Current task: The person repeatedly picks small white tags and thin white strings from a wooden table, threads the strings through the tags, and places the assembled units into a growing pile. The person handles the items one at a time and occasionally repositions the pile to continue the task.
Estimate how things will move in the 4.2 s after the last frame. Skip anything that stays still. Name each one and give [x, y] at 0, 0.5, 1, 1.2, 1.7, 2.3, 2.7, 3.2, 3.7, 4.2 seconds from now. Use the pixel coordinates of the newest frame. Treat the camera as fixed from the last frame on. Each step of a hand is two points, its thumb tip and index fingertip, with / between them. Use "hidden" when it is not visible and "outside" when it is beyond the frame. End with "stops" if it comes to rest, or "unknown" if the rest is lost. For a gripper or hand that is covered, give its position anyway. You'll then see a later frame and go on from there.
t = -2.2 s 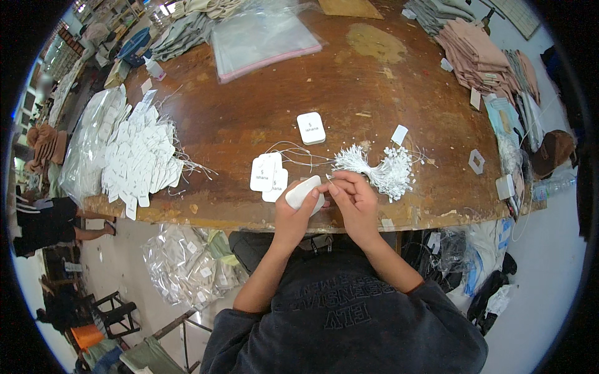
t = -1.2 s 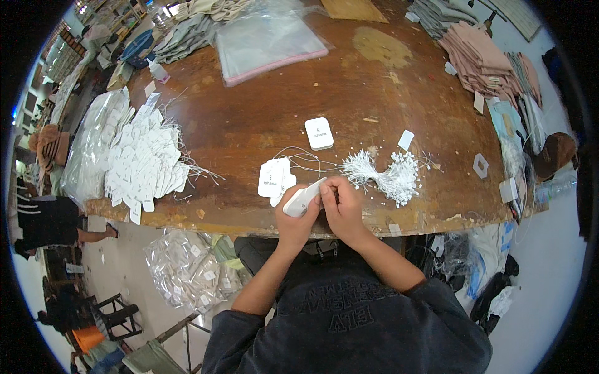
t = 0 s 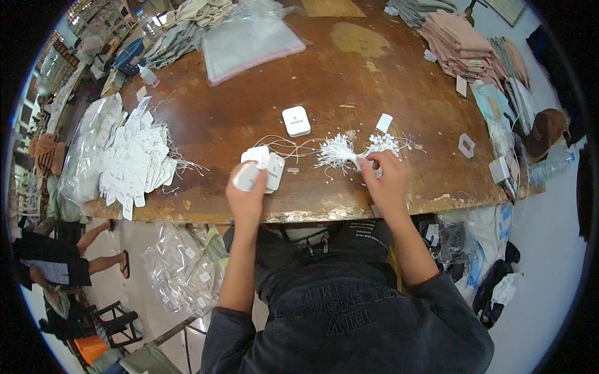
stack of white tags: [246, 177] [291, 186] [294, 182] [295, 185] [316, 205] [282, 182] [280, 188] [298, 181] [254, 178] [279, 183]
white rounded tag: hidden hidden hidden hidden hidden [299, 174] [295, 177] [312, 186] [273, 170] [267, 170]
thin white string: hidden [370, 161] [376, 160] [381, 167] [327, 175] [299, 159] [297, 158] [314, 160] [297, 162] [297, 162]
left hand: [263, 172]/[255, 164] [301, 185]/[298, 176] [304, 180]/[304, 171] [306, 184]/[307, 174] [326, 209]/[330, 197] [297, 177]/[290, 168] [298, 180]/[291, 173] [312, 194]/[317, 177] [270, 171]/[262, 164] [288, 177]/[289, 170]
right hand: [362, 160]/[369, 161] [368, 160]/[372, 164] [379, 158]/[377, 155] [382, 170]/[380, 164] [340, 157]/[334, 157] [303, 174]/[304, 172] [304, 170]/[304, 171] [318, 171]/[319, 174] [354, 151]/[360, 151] [371, 150]/[372, 152]

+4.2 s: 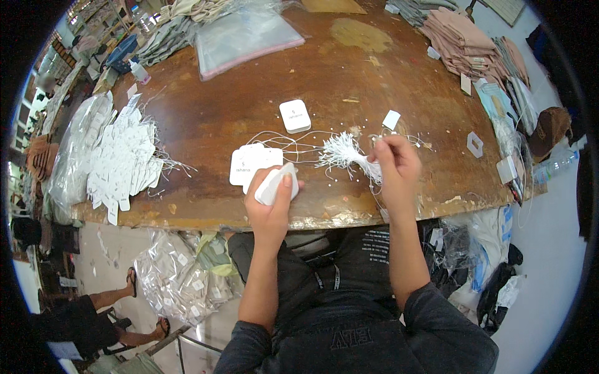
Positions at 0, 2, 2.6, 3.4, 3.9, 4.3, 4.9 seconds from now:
stack of white tags: [275, 185] [291, 200] [280, 193] [302, 190] [236, 176] [263, 194] [328, 209]
white rounded tag: hidden [305, 185] [299, 179] [322, 200] [265, 170] stops
thin white string: [375, 142] [318, 168] [311, 160] [322, 171] [297, 158] [297, 158] hidden
thin white string: hidden [375, 201] [375, 201] [373, 192] [372, 187] [374, 189] [334, 180]
left hand: [285, 178]/[287, 170] [308, 190]/[302, 180] [299, 186]/[291, 177] [318, 205]/[328, 190] [253, 169]/[242, 161] [279, 185]/[276, 179] [343, 209]/[347, 203]
right hand: [381, 146]/[381, 149] [317, 180]/[317, 180] [309, 173]/[311, 174] [328, 174]/[331, 180] [376, 194]/[380, 186] [382, 206]/[375, 199] [345, 187]/[336, 177]

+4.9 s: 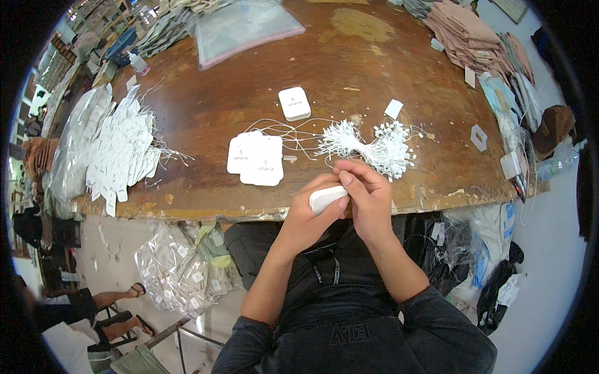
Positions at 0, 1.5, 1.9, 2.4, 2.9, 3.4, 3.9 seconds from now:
stack of white tags: [328, 198] [274, 189] [275, 190] [285, 170] [236, 166] [292, 180] [294, 185]
white rounded tag: hidden [292, 175] [294, 169] [304, 179] [263, 159] stops
thin white string: [333, 168] [299, 152] [300, 148] [305, 145] [294, 145] stops
thin white string: hidden hidden hidden hidden hidden [392, 148] [413, 137]
left hand: [342, 199]/[347, 192] [294, 179]/[286, 170] [295, 180]/[287, 173] [304, 187]/[307, 170] [259, 156]/[247, 146] [304, 170]/[301, 162] [306, 175]/[305, 166]
right hand: [345, 176]/[336, 165] [303, 163]/[305, 163] [301, 167]/[303, 166] [311, 163]/[313, 170] [372, 152]/[376, 148] [391, 147]/[399, 153] [428, 137]/[416, 144]

